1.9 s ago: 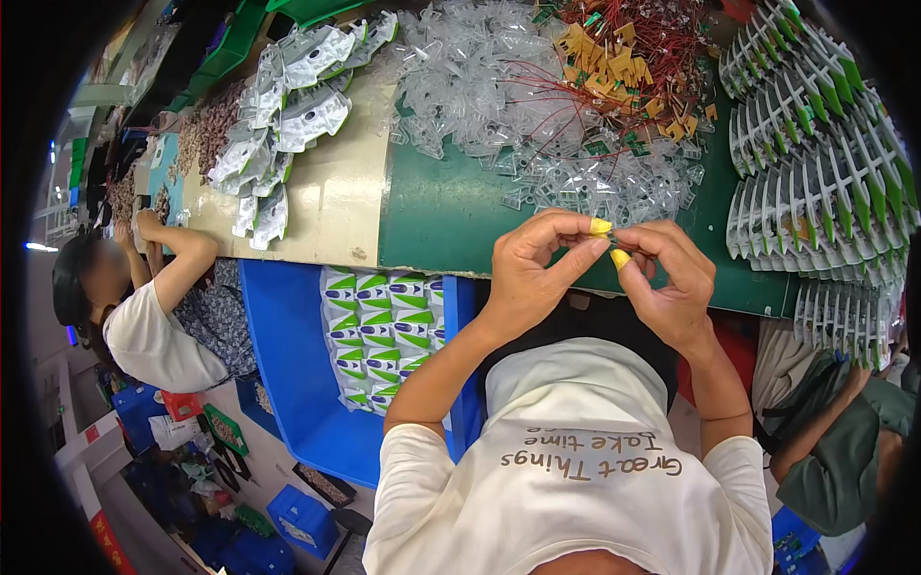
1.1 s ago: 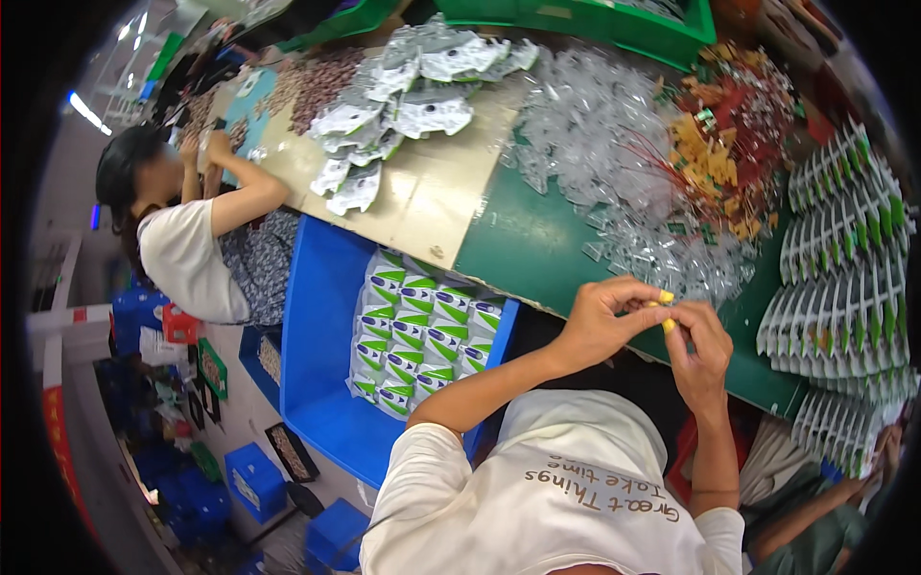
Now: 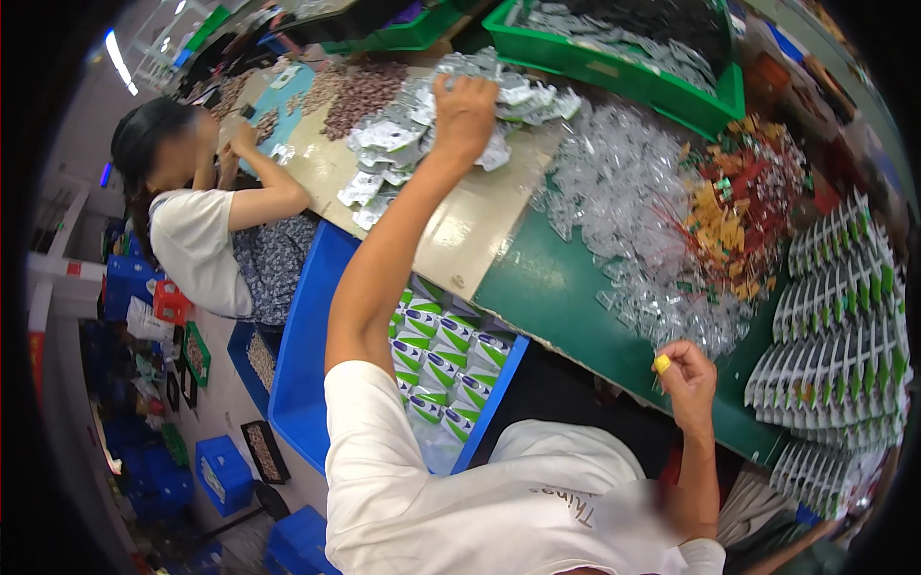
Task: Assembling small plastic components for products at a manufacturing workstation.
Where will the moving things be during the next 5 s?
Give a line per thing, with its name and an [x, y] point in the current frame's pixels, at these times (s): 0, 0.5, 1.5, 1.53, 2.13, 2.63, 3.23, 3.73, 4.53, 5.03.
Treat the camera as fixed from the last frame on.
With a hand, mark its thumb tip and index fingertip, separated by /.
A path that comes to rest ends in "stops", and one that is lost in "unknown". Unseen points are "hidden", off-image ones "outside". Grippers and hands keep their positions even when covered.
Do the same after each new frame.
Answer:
white and green plastic housing: [466, 78] [591, 347] [603, 363] [602, 363] [606, 365] [607, 368] [613, 365] [615, 367] [657, 394] [838, 502]
small circuit board with red wires: [658, 359] [624, 356] hidden hidden hidden hidden hidden [598, 390] [614, 408] [824, 515]
clear plastic lens: hidden [589, 298] [586, 299] [586, 297] [605, 342] [608, 341] [612, 336] [613, 336] [629, 362] [848, 474]
left hand: [481, 108]/[492, 99] [564, 381]/[577, 370] [587, 297]/[594, 284] [586, 296]/[594, 283] [575, 361]/[593, 350] [586, 367]/[600, 354] [594, 363]/[620, 332] [593, 366]/[629, 333] [599, 347]/[616, 334] [644, 377]/[656, 369]
right hand: [659, 359]/[659, 354] [635, 364]/[635, 353] [620, 381]/[614, 363] [620, 381]/[615, 363] [622, 377]/[615, 359] [622, 369]/[622, 360] [616, 394]/[628, 366] [623, 405]/[621, 390] [652, 414]/[663, 405] [830, 539]/[837, 533]

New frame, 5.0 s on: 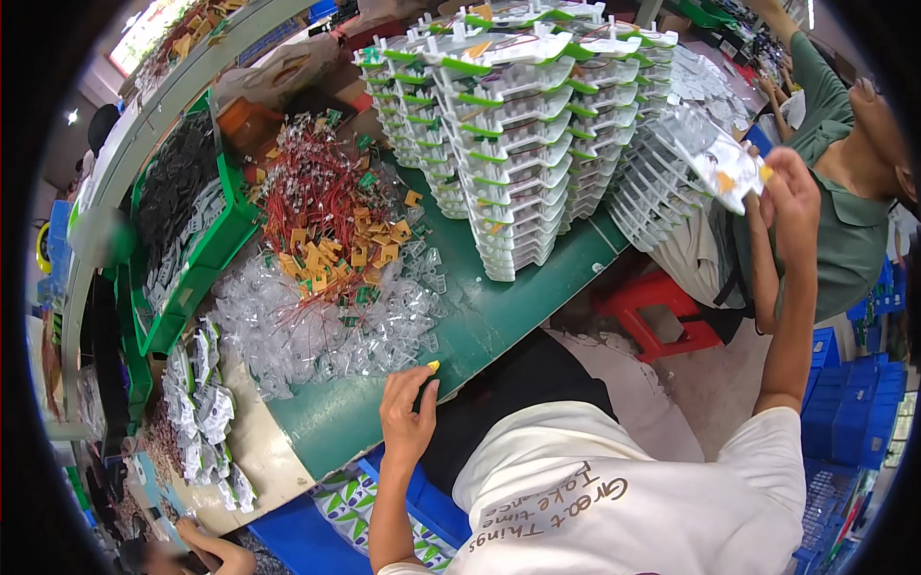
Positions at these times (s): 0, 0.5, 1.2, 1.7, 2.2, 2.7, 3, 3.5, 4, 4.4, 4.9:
white and green plastic housing: [715, 158] [703, 136] [626, 167] hidden hidden hidden hidden hidden hidden hidden hidden
small circuit board with red wires: [725, 181] [712, 146] hidden hidden hidden hidden hidden hidden hidden hidden hidden
small circuit board with red wires: hidden hidden hidden [374, 277] [316, 253] [278, 236] [348, 326] [406, 366] [408, 369] [404, 375] [395, 380]
left hand: [433, 384]/[429, 371] [431, 390]/[427, 379] [438, 377]/[436, 371] [445, 382]/[442, 376] [445, 380]/[443, 373] [444, 379]/[440, 373] [426, 380]/[422, 370] [386, 383]/[380, 363] [401, 383]/[393, 372] [402, 384]/[389, 373] [360, 410]/[352, 384]
right hand: [763, 175]/[760, 161] [744, 136]/[739, 124] [427, 326]/[421, 320] [383, 284]/[373, 275] [301, 233]/[292, 226] [280, 225]/[266, 210] [339, 294]/[320, 283] [420, 352]/[395, 349] [416, 370]/[407, 366] [415, 375]/[404, 373] [407, 377]/[400, 377]

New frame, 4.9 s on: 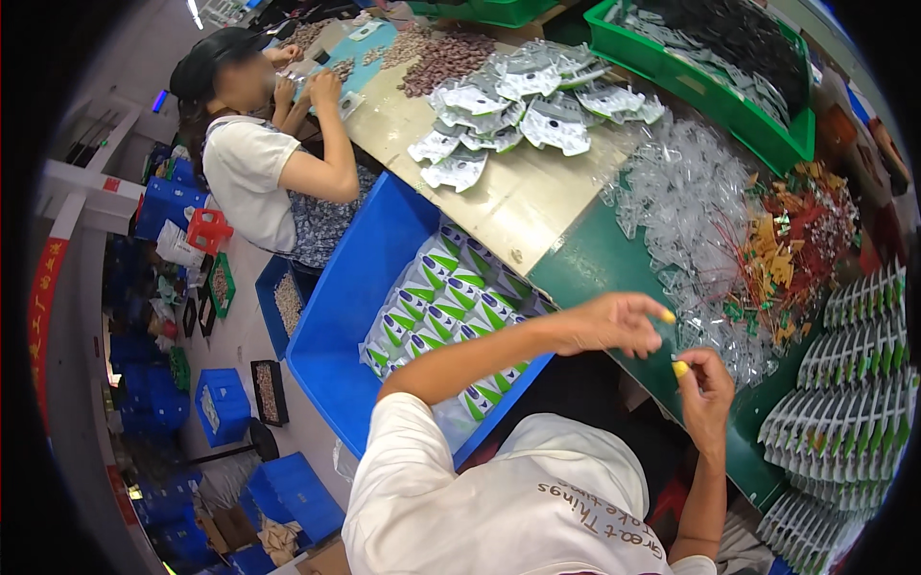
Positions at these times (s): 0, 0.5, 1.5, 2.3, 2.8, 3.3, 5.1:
white and green plastic housing: [471, 98] [455, 98] [620, 341] [619, 344] [622, 347] [623, 347] [637, 368]
small circuit board with red wires: [676, 356] [682, 359] hidden hidden hidden hidden [618, 384]
clear plastic lens: hidden hidden hidden [602, 255] [627, 321] [629, 320] [632, 336]
left hand: [650, 333]/[662, 310] [471, 117]/[476, 105] [598, 376]/[608, 358] [583, 279]/[597, 265] [599, 341]/[617, 330] [604, 343]/[621, 325] [604, 327]/[622, 318]
right hand: [681, 369]/[683, 363] [684, 366]/[687, 363] [628, 358]/[632, 350] [636, 364]/[635, 351] [637, 359]/[634, 341] [633, 365]/[644, 352] [649, 396]/[660, 387]

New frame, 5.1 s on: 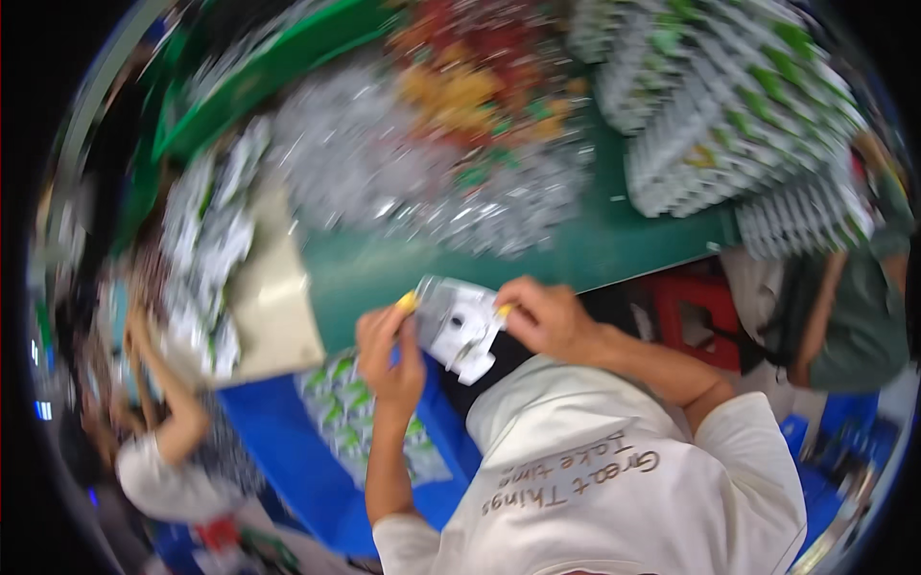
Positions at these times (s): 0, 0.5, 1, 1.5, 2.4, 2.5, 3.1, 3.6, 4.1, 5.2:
white and green plastic housing: [458, 325] [684, 264] [765, 281] [854, 200] hidden hidden hidden hidden hidden hidden
small circuit board with red wires: [472, 342] [690, 286] [767, 305] hidden hidden hidden hidden hidden hidden hidden
small circuit board with red wires: hidden hidden hidden hidden hidden hidden [495, 216] [532, 253] [512, 260] [503, 270]
clear plastic lens: [435, 299] [674, 233] [758, 243] [846, 175] hidden hidden hidden hidden hidden hidden
left hand: [409, 320]/[407, 300] [472, 283]/[474, 264] [464, 286]/[466, 272] [468, 282]/[471, 272] [491, 280]/[490, 271] [492, 280]/[491, 270] [494, 283]/[495, 273] [505, 271]/[503, 246] [508, 270]/[498, 252] [240, 254]/[232, 233]
right hand: [513, 313]/[508, 299] [717, 286]/[721, 277] [801, 306]/[809, 297] [878, 228]/[877, 215] [670, 275]/[669, 264] [563, 251]/[553, 239] [518, 219]/[509, 213] [566, 253]/[548, 243] [535, 266]/[527, 259] [512, 270]/[511, 266]

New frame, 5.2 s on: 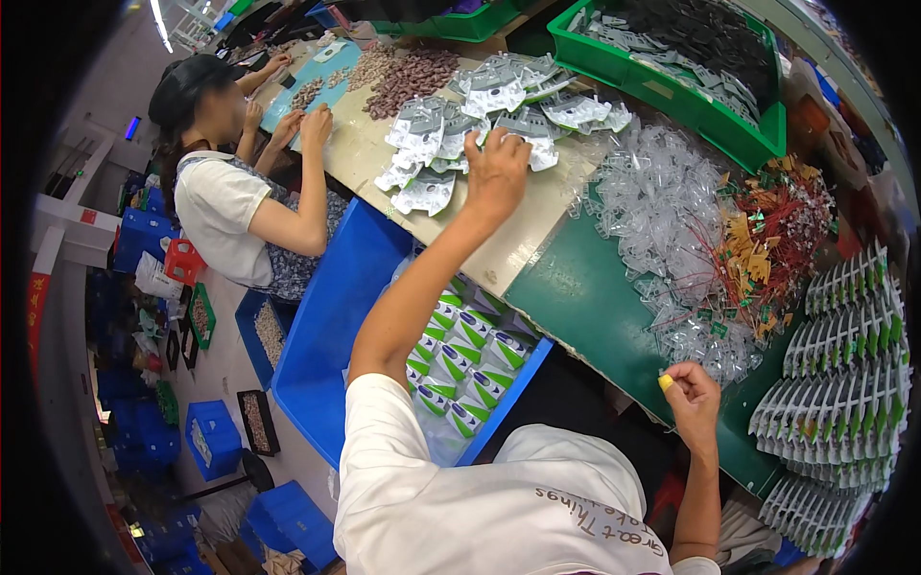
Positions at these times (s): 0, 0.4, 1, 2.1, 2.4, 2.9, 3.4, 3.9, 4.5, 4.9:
white and green plastic housing: [521, 141] [592, 301] [592, 349] [591, 352] [592, 354] [595, 354] [597, 355] [595, 358] [611, 373] [717, 476]
small circuit board with red wires: [663, 374] [665, 374] hidden hidden hidden hidden [626, 384] [583, 378] [609, 397] [711, 492]
clear plastic lens: hidden hidden hidden [581, 305] [599, 325] [602, 323] [604, 323] [597, 325] [629, 350] [735, 457]
left hand: [517, 162]/[530, 144] [568, 324]/[577, 316] [581, 386]/[585, 363] [545, 326]/[567, 310] [569, 352]/[588, 339] [580, 353]/[591, 327] [580, 353]/[614, 323] [582, 351]/[609, 317] [578, 339]/[594, 322] [631, 361]/[642, 352]
right hand: [667, 379]/[669, 376] [666, 385]/[666, 381] [606, 365]/[605, 354] [612, 365]/[607, 351] [611, 362]/[607, 348] [614, 369]/[618, 353] [627, 385]/[620, 366] [609, 398]/[605, 381] [633, 401]/[641, 388] [716, 507]/[726, 503]

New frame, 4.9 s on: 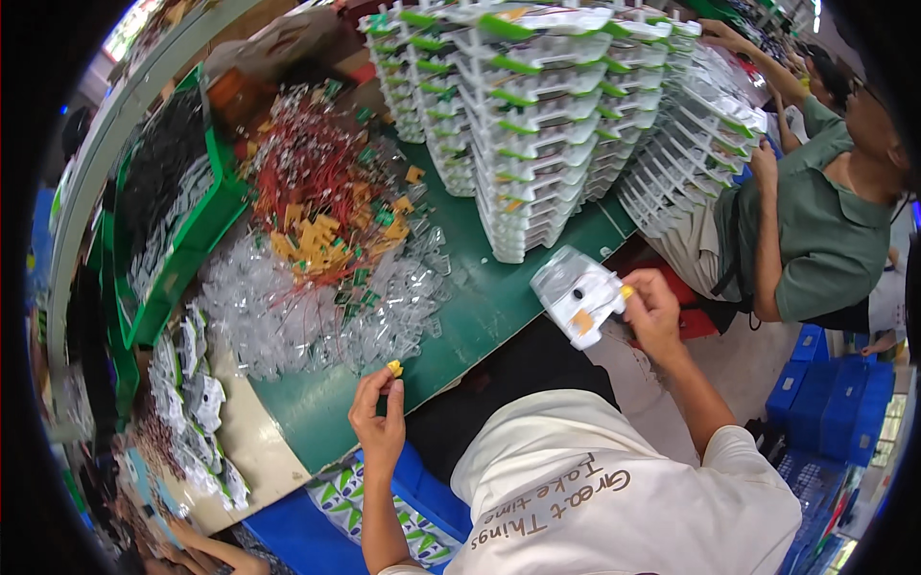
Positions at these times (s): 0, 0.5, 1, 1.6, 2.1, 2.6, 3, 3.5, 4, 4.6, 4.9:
white and green plastic housing: [578, 295] [610, 239] stops
white and green plastic housing: [190, 459] [190, 459] [190, 459] [190, 459] [190, 459] [190, 459] [190, 459] [190, 459] [190, 459] [187, 468] [267, 445]
small circuit board with red wires: [583, 321] [611, 255] [600, 268] hidden hidden hidden hidden hidden hidden hidden hidden
small circuit board with red wires: hidden hidden hidden [358, 342] [378, 370] [384, 364] [398, 357] [400, 386] [403, 368] [409, 378] [410, 382]
clear plastic lens: [560, 272] [596, 218] [584, 230] hidden hidden hidden hidden hidden hidden hidden hidden
left hand: [395, 382]/[390, 369] [417, 379]/[412, 365] [429, 364]/[425, 358] [402, 392]/[392, 375] [363, 388]/[353, 372] [382, 378]/[368, 372] [394, 370]/[387, 362] [393, 403]/[397, 359] [247, 440]/[217, 439] [208, 461]/[180, 458] [302, 445]/[277, 428]
right hand: [623, 295]/[622, 282] [647, 249]/[650, 239] [520, 303]/[512, 294] [385, 338]/[362, 339] [413, 355]/[387, 358] [400, 366]/[384, 360] [410, 354]/[404, 353] [409, 390]/[397, 393] [415, 368]/[410, 367] [419, 377]/[415, 377] [422, 380]/[417, 380]

